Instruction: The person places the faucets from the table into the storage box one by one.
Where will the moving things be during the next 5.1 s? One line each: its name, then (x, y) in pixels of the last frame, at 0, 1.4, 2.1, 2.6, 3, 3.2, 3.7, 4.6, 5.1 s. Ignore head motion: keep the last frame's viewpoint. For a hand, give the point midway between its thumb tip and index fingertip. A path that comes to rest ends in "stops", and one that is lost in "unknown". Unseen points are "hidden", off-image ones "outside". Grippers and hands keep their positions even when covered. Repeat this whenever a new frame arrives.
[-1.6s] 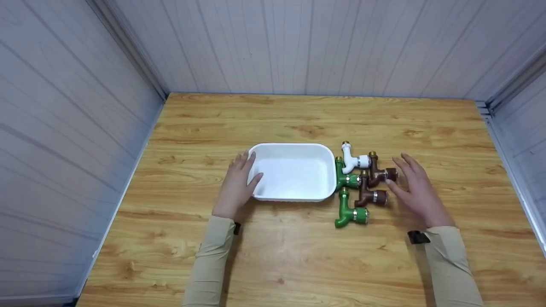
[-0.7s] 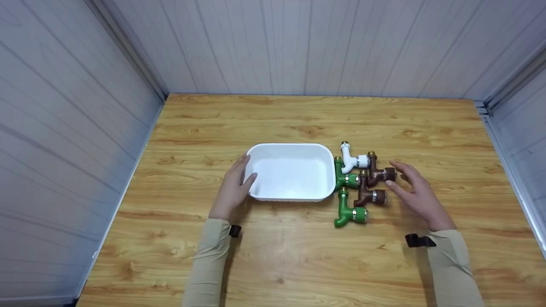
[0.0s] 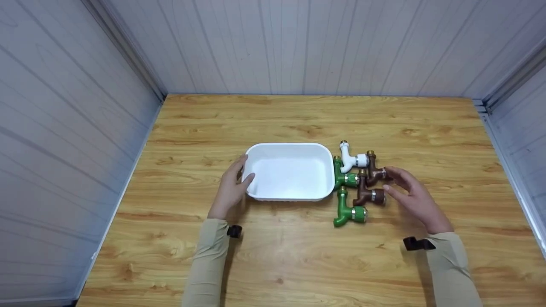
right hand: (383, 176) (374, 191) (376, 193) (375, 193) (375, 192) (375, 192) (375, 190) stops

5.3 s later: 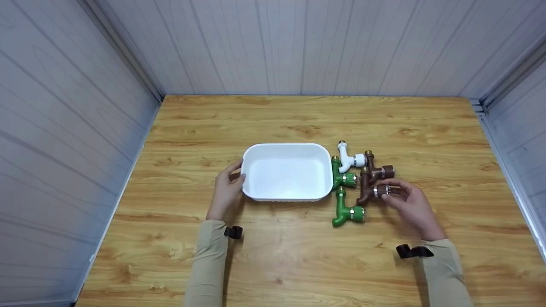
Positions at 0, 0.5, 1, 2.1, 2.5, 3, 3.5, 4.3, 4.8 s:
brown faucet: (369, 191) (369, 189) (365, 187) (345, 181) (337, 179) (330, 175) (321, 173) (315, 169) (309, 169)
right hand: (379, 189) (380, 186) (376, 184) (356, 177) (347, 174) (340, 171) (331, 170) (324, 166) (317, 165)

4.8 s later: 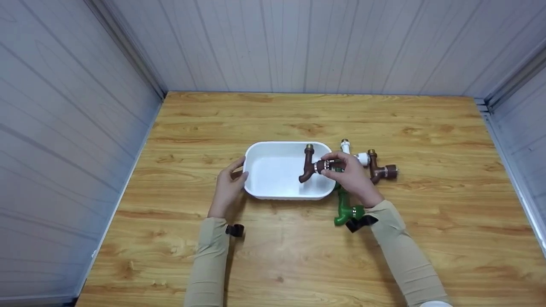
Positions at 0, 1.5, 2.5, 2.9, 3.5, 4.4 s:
brown faucet: (311, 168) (291, 177) (288, 178) (287, 179) stops
right hand: (319, 164) (295, 173) (293, 172) (294, 175) (293, 174) (294, 167)

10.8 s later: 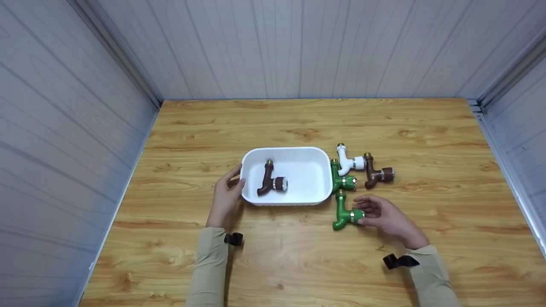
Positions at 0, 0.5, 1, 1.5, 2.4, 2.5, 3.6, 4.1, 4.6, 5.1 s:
green faucet: (345, 216) (345, 216) (345, 217) (345, 216) (345, 216) (345, 216) (348, 218) (346, 215) (343, 208) (336, 203)
right hand: (353, 210) (353, 210) (354, 209) (354, 210) (355, 210) (356, 211) (359, 214) (358, 211) (355, 205) (348, 200)

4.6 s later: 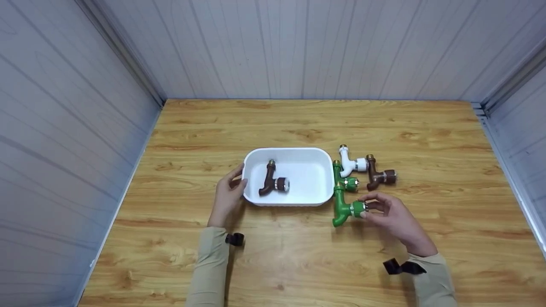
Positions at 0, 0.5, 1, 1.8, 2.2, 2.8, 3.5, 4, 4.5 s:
green faucet: (345, 210) (338, 205) (331, 197) (322, 189) (316, 185) (309, 183) (305, 184) (302, 184) (298, 186)
right hand: (357, 207) (350, 202) (343, 194) (333, 186) (327, 181) (319, 179) (312, 179) (308, 179) (303, 180)

